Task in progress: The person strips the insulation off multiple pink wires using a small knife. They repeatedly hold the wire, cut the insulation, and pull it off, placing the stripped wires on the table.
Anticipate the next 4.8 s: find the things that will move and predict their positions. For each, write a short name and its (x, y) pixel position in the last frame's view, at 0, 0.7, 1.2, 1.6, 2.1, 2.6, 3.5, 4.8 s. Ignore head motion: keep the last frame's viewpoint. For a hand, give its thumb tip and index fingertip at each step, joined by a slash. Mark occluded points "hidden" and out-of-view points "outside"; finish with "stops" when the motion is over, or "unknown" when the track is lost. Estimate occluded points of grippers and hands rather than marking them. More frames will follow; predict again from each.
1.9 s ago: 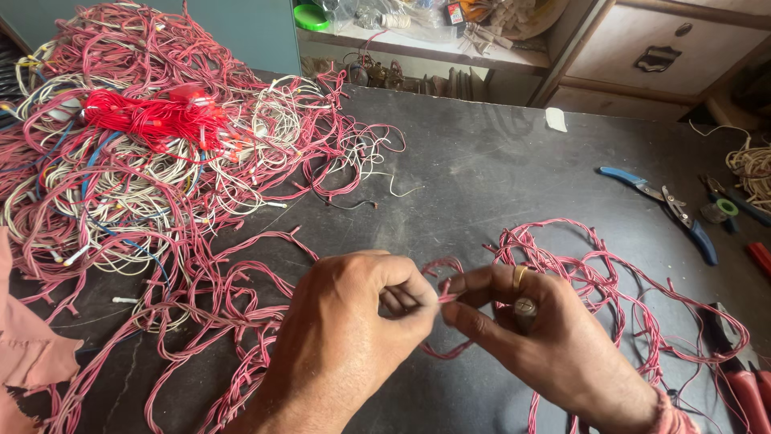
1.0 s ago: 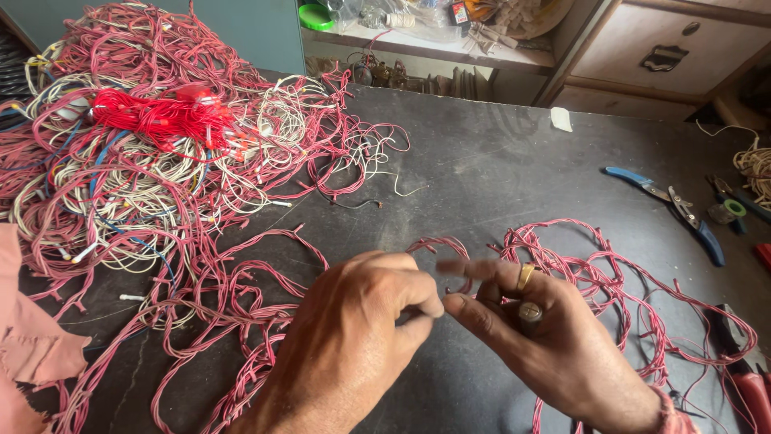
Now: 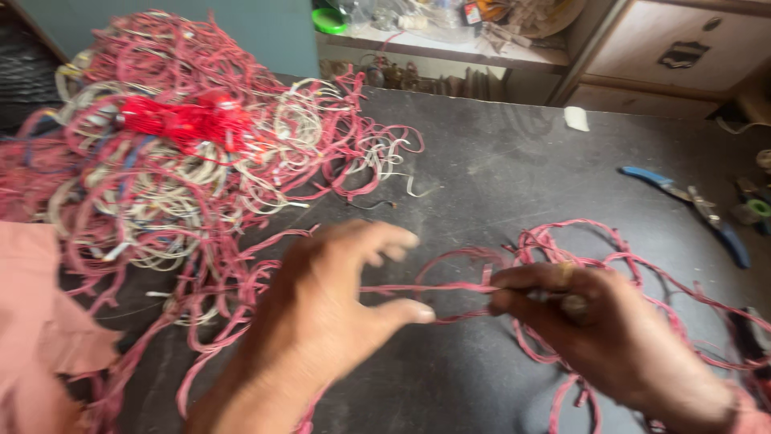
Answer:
long twisted pink wire: (464, 287) (438, 260) (443, 267) (447, 290) (461, 295) (460, 305) (437, 282) (440, 294)
small knife with round metal cap: (573, 307) (654, 281) (684, 275) (712, 257) (567, 326) (560, 324) (643, 276) (656, 269)
left hand: (422, 308)/(405, 245) (326, 344)/(323, 273) (362, 321)/(363, 278) (429, 311)/(418, 309) (437, 323)/(426, 313) (447, 324)/(434, 311) (342, 297)/(337, 261) (382, 286)/(371, 289)
right hand: (509, 309)/(498, 289) (578, 276)/(569, 272) (603, 259)/(604, 261) (626, 226)/(626, 206) (491, 330)/(482, 287) (481, 325)/(471, 309) (583, 263)/(571, 258) (581, 251)/(577, 252)

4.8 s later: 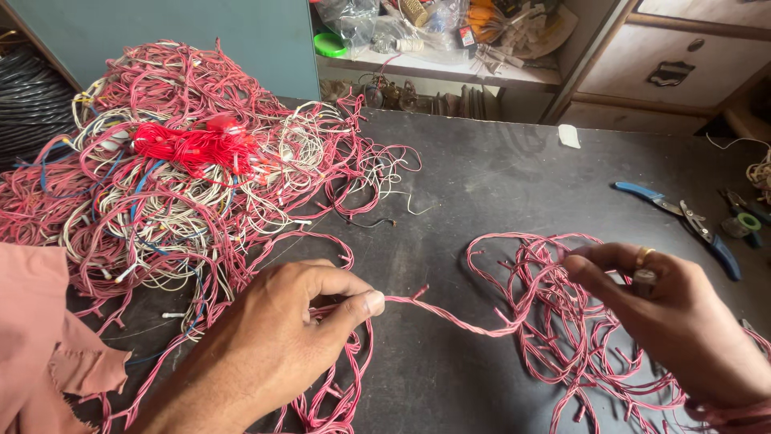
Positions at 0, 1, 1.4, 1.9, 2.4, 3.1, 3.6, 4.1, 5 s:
long twisted pink wire: (434, 310) (469, 290) (481, 302) (470, 304) (460, 305) (447, 378) (448, 367) (446, 368) (439, 372)
small knife with round metal cap: (643, 282) (556, 333) (564, 316) (585, 313) (551, 331) (515, 350) (494, 361) (572, 303) (506, 336)
left hand: (376, 303)/(366, 307) (461, 300)/(452, 293) (471, 315)/(460, 309) (452, 306)/(440, 302) (449, 303)/(438, 303) (435, 380)/(440, 359) (426, 356)/(424, 352) (421, 352)/(420, 352) (410, 354)/(414, 359)
right hand: (571, 266)/(567, 266) (478, 317)/(481, 306) (504, 294)/(504, 300) (514, 304)/(519, 292) (477, 321)/(467, 309) (468, 381)/(458, 364) (470, 377)/(453, 355) (545, 302)/(511, 298) (578, 308)/(533, 325)

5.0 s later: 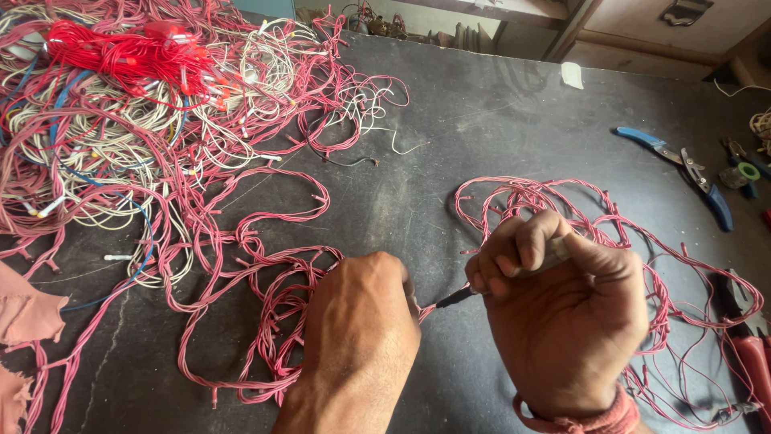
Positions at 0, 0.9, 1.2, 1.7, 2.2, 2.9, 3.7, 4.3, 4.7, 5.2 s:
long twisted pink wire: (425, 313) (430, 313) (431, 314) (430, 311) (430, 312) (442, 275) (430, 295) (417, 270) (412, 263) (396, 200)
small knife with round metal cap: (506, 274) (502, 275) (501, 276) (498, 269) (510, 266) (516, 277) (603, 229) (496, 290) (519, 274) (593, 242)
left hand: (394, 295)/(398, 300) (392, 300)/(394, 305) (391, 298)/(395, 305) (391, 300)/(393, 307) (395, 299)/(398, 298) (413, 239)/(409, 240) (357, 318)/(365, 297) (382, 281)/(378, 212) (345, 256)/(345, 235) (17, 123)/(21, 119)
right hand: (594, 242)/(538, 261) (578, 239)/(531, 264) (575, 240)/(528, 265) (571, 232)/(527, 260) (598, 221)/(542, 256) (469, 278)/(460, 264) (553, 236)/(546, 216) (449, 287)/(439, 267) (459, 268)/(452, 247) (526, 246)/(516, 221)

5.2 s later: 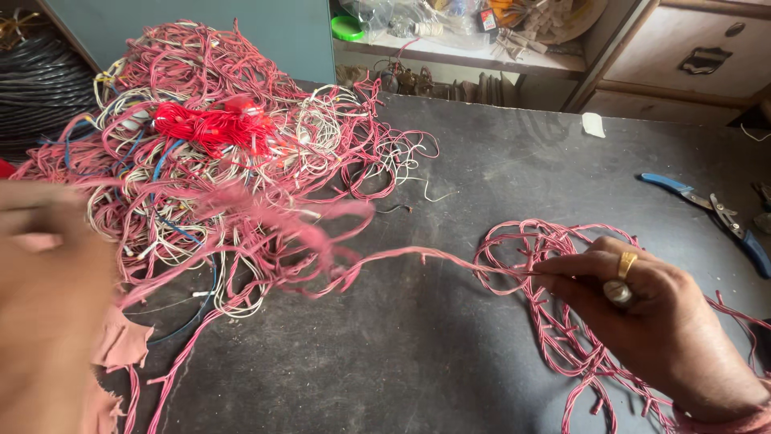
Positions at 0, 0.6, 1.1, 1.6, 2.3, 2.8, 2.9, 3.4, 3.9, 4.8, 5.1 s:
long twisted pink wire: (434, 253) (466, 290) (489, 299) (490, 294) (498, 301) (485, 295) (484, 294) (485, 295) (483, 299) stops
small knife with round metal cap: (617, 293) (598, 307) (576, 311) (593, 315) (567, 315) (571, 314) (571, 313) (571, 314) (568, 314) stops
left hand: (160, 198)/(161, 194) (412, 254)/(399, 245) (475, 311)/(467, 306) (469, 309)/(460, 306) (498, 290)/(483, 286) (481, 263)/(474, 299) (479, 266)/(471, 295) (467, 261)/(479, 278) (484, 264)/(472, 285) (495, 273)/(487, 280) (492, 262)/(473, 281)
right hand: (553, 295)/(543, 271) (527, 306)/(520, 283) (509, 320)/(503, 295) (529, 326)/(538, 303) (508, 321)/(503, 308) (505, 314)/(494, 301) (505, 314)/(495, 301) (505, 314)/(494, 300) (503, 317)/(493, 304) (506, 321)/(494, 307) (510, 322)/(496, 308)

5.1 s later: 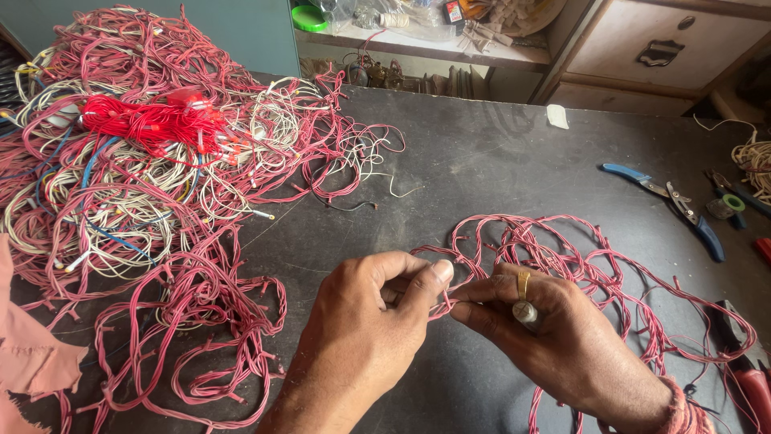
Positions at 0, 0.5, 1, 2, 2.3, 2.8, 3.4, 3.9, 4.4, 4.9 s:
long twisted pink wire: (446, 304) (454, 301) (441, 299) (420, 323) (400, 317) (395, 304) (438, 287) (428, 296) (431, 297) (446, 291)
small knife with round metal cap: (525, 313) (522, 313) (541, 304) (489, 336) (497, 326) (521, 308) (577, 282) (561, 296) (522, 324) (529, 308)
left hand: (449, 264)/(432, 284) (457, 279)/(432, 301) (398, 237)/(410, 296) (408, 319)/(402, 307) (324, 329)/(317, 299) (312, 327)/(307, 321) (381, 307)/(371, 263) (401, 313)/(387, 310) (409, 304)/(394, 298) (430, 313)/(413, 275)
right hand: (472, 323)/(458, 309) (467, 321)/(457, 311) (491, 317)/(478, 298) (434, 336)/(426, 317) (448, 324)/(439, 308) (472, 308)/(469, 291) (520, 290)/(510, 271) (498, 306)/(487, 268) (463, 316)/(457, 290) (472, 310)/(464, 296)

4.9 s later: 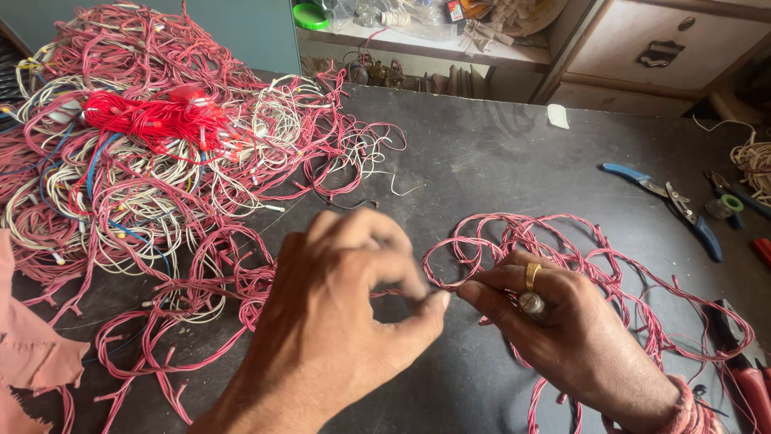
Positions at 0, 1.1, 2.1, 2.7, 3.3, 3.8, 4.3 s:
small knife with round metal cap: (531, 305) (540, 304) (536, 308) (539, 302) (546, 307) (545, 310) (547, 313)
left hand: (434, 309)/(418, 271) (430, 264)/(420, 280) (429, 259)/(420, 268) (418, 275)/(407, 258) (435, 271)/(440, 281) (434, 271)/(444, 286) (428, 275)/(441, 287)

